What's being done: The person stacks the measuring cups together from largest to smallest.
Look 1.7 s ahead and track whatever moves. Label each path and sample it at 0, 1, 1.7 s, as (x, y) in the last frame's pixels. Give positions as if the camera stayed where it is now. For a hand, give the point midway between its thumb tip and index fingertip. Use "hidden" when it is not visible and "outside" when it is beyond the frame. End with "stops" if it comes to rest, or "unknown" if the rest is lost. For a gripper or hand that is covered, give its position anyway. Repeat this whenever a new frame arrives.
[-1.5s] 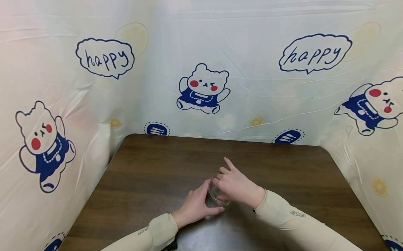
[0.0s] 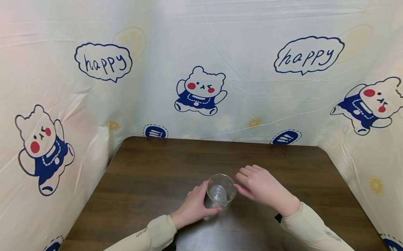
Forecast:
right hand: (232, 185) (252, 179) (257, 179)

